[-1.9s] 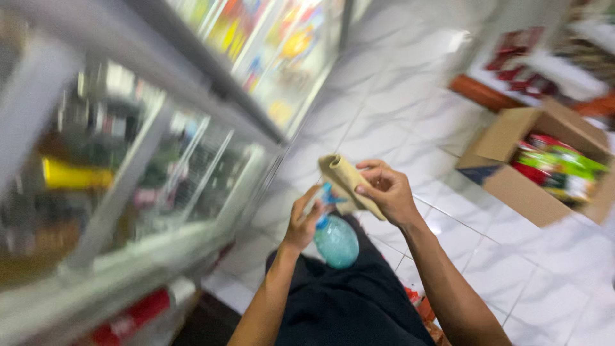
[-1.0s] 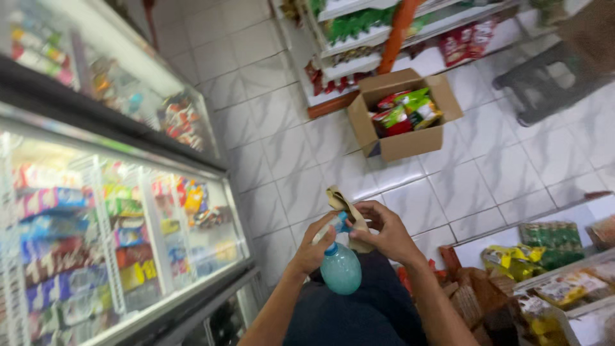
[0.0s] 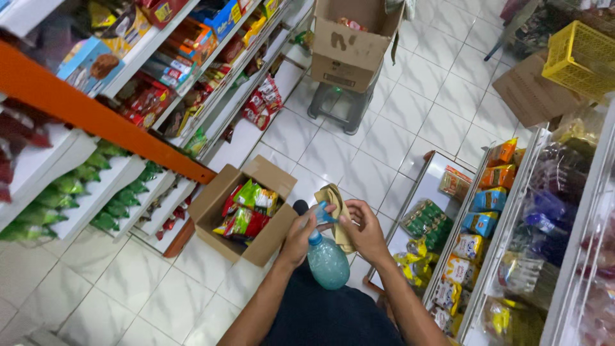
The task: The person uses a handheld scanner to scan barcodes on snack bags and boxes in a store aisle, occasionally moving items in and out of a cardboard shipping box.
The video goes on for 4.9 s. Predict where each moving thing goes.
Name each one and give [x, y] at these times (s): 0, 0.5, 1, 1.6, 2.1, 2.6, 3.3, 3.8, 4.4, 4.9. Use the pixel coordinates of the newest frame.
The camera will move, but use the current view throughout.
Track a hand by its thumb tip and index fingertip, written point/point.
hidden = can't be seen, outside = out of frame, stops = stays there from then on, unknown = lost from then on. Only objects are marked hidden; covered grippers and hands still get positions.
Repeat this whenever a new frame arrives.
blue spray bottle: [327, 258] [320, 150] [328, 85] [344, 61] [337, 62] [344, 11] [344, 50] [334, 47] stops
yellow cleaning cloth: [337, 216] [345, 117] [361, 41] outside [367, 59] [372, 56] [379, 54] stops
black handheld barcode scanner: hidden hidden [326, 66] [326, 66] [326, 66] [326, 66] [326, 66] [326, 66] [333, 62] [338, 70]
left hand: [312, 213]/[328, 202] [324, 101]/[341, 107] [311, 33]/[324, 41] [329, 15]/[335, 24] [329, 17]/[334, 28] outside [334, 31]/[326, 16] [334, 23]/[329, 6] [335, 10]/outside [334, 20]/[335, 8]
right hand: [340, 218]/[343, 204] [348, 115]/[351, 115] [387, 25]/[384, 28] [395, 5]/outside [377, 54]/[378, 46] outside/[360, 4] [348, 44]/[345, 40] [348, 39]/[352, 34] [329, 53]/[330, 55] [347, 59]/[346, 68]

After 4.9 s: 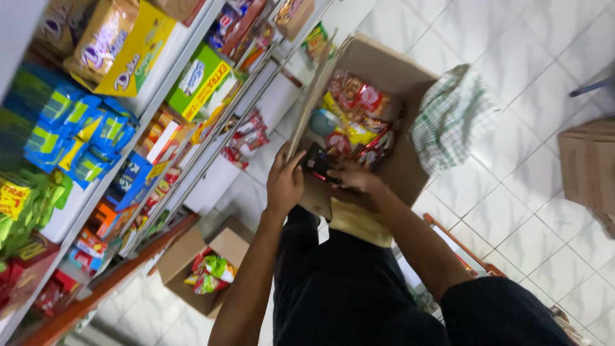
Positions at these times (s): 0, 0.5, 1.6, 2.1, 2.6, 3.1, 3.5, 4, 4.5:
black handheld barcode scanner: [320, 165] [327, 163] [358, 152] [371, 155] [272, 231] [271, 232] [304, 190] [337, 145] [414, 62]
green and white checkered towel: [452, 117] [452, 117] [449, 111] [422, 138] [304, 226] [307, 240] [342, 207] [381, 164] [453, 78]
tall cardboard box of red snack packets: [365, 130] [365, 130] [365, 130] [365, 130] [365, 130] [365, 130] [367, 135] [398, 82] outside
left hand: [299, 167]/[303, 149] [329, 197]/[316, 174] [390, 168]/[387, 155] [406, 165]/[396, 151] [306, 235]/[290, 227] [299, 246]/[294, 237] [333, 203]/[326, 198] [376, 155]/[356, 140] [453, 69]/[439, 60]
right hand: [328, 172]/[328, 174] [343, 195]/[342, 194] [440, 133]/[491, 119] [442, 127]/[439, 145] [316, 249]/[321, 240] [368, 205]/[385, 201] [383, 196]/[391, 172] [435, 154]/[433, 134] [499, 77]/[496, 68]

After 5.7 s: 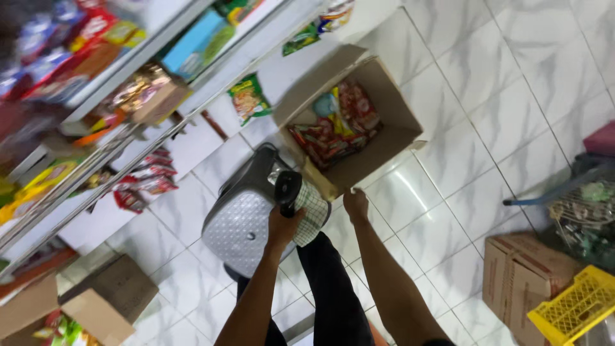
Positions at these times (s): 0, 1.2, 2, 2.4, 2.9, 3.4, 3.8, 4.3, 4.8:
black handheld barcode scanner: [287, 191] [132, 317] outside outside outside outside outside [21, 344] [124, 259]
green and white checkered towel: [310, 211] [161, 308] outside outside outside outside outside outside [154, 290]
tall cardboard box of red snack packets: [348, 123] [355, 77] stops
cardboard box of green and red snack bags: [77, 312] [77, 312] [77, 312] [46, 309] [54, 302] [37, 324] [20, 312] [78, 245] [200, 206]
left hand: [305, 207]/[295, 199] [155, 313]/[153, 310] outside outside outside outside outside outside [132, 281]/[128, 270]
right hand: [342, 181]/[351, 183] [168, 285]/[174, 276] [60, 336]/[82, 316] [61, 327]/[71, 296] [73, 322]/[74, 314] [60, 339]/[62, 332] [69, 339]/[73, 328] [142, 312]/[141, 303] [206, 278]/[206, 272]

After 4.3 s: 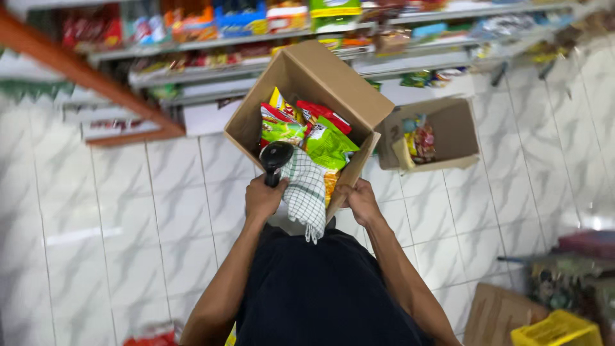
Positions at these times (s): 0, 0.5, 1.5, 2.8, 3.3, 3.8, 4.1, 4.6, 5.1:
black handheld barcode scanner: [275, 161] [340, 149] [337, 126] [371, 137] [408, 137] [371, 142] [374, 142] [404, 181] [405, 192]
green and white checkered towel: [304, 192] [347, 178] [372, 147] [399, 172] [441, 165] [428, 157] [434, 149] [438, 157] [438, 157]
cardboard box of green and red snack bags: [307, 130] [375, 150] [354, 148] stops
green TicTic snack bag: [329, 151] [329, 151] [329, 151] [329, 151] [329, 151] [329, 151] [329, 151] [329, 151] [373, 178]
left hand: [287, 178]/[276, 184] [338, 165]/[328, 162] [345, 143]/[342, 143] [375, 160]/[374, 153] [401, 155]/[404, 147] [368, 160]/[369, 154] [372, 158]/[372, 154] [379, 190]/[392, 172] [362, 175]/[374, 152]
right hand: [341, 187]/[338, 182] [362, 199]/[361, 196] [366, 154]/[378, 146] [388, 181]/[394, 168] [442, 188]/[455, 184] [395, 178]/[404, 176] [398, 169]/[411, 168] [387, 180]/[392, 173] [394, 192]/[395, 187]

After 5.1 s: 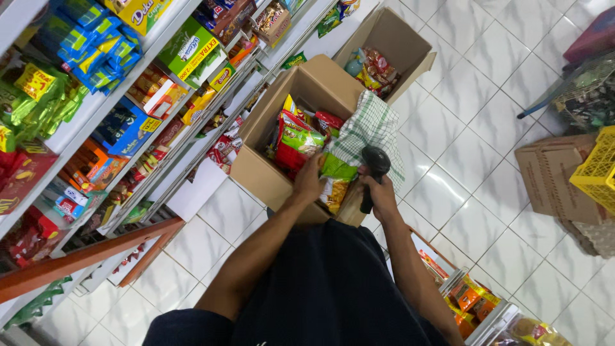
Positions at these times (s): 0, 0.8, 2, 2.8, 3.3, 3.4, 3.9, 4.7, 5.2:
black handheld barcode scanner: [374, 168] [354, 154] [352, 153] [340, 172] [367, 161] [382, 157] [347, 157] [327, 159] [320, 166]
green TicTic snack bag: [336, 180] [302, 159] [176, 229] [49, 303] [129, 317] [148, 316] [205, 225] [164, 243] [133, 267]
left hand: [328, 178]/[322, 151] [307, 170]/[299, 154] [264, 178]/[267, 155] [223, 173]/[234, 159] [225, 146]/[244, 149] [231, 147]/[247, 153] [206, 117]/[221, 117] [252, 194]/[238, 144] [243, 216]/[223, 151]
right hand: [364, 177]/[362, 169] [328, 165]/[336, 161] [317, 177]/[329, 161] [294, 185]/[314, 166] [319, 177]/[336, 156] [328, 173]/[348, 154] [310, 181]/[321, 161] [302, 183]/[311, 165] [297, 197]/[307, 179]

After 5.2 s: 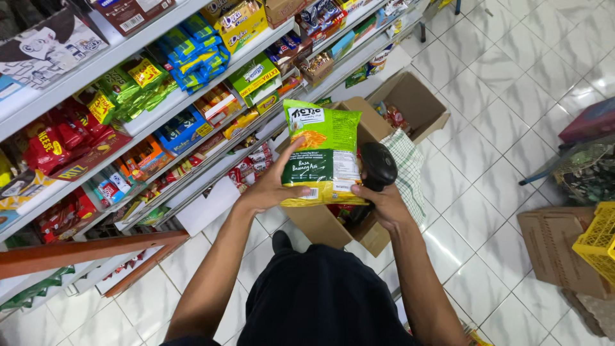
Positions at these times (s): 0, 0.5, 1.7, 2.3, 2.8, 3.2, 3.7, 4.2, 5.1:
black handheld barcode scanner: [378, 166] [387, 167] [359, 170] [362, 168] [351, 193] [361, 195] [390, 175] [404, 160] [343, 124]
green TicTic snack bag: [323, 154] [330, 149] [324, 195] [313, 173] [315, 165] [324, 166] [337, 160] [363, 161] [268, 135]
left hand: [310, 196]/[302, 140] [301, 177]/[282, 146] [322, 183]/[316, 175] [293, 165]/[291, 167] [293, 161]/[292, 163] [305, 163]/[303, 166] [316, 170]/[315, 171] [360, 204]/[349, 187] [255, 164]/[249, 145]
right hand: [353, 190]/[363, 177] [359, 189]/[370, 175] [334, 182]/[344, 175] [344, 184]/[351, 165] [352, 213]/[353, 197] [357, 215]/[360, 200] [373, 184]/[370, 176] [382, 182]/[388, 169] [315, 153]/[322, 120]

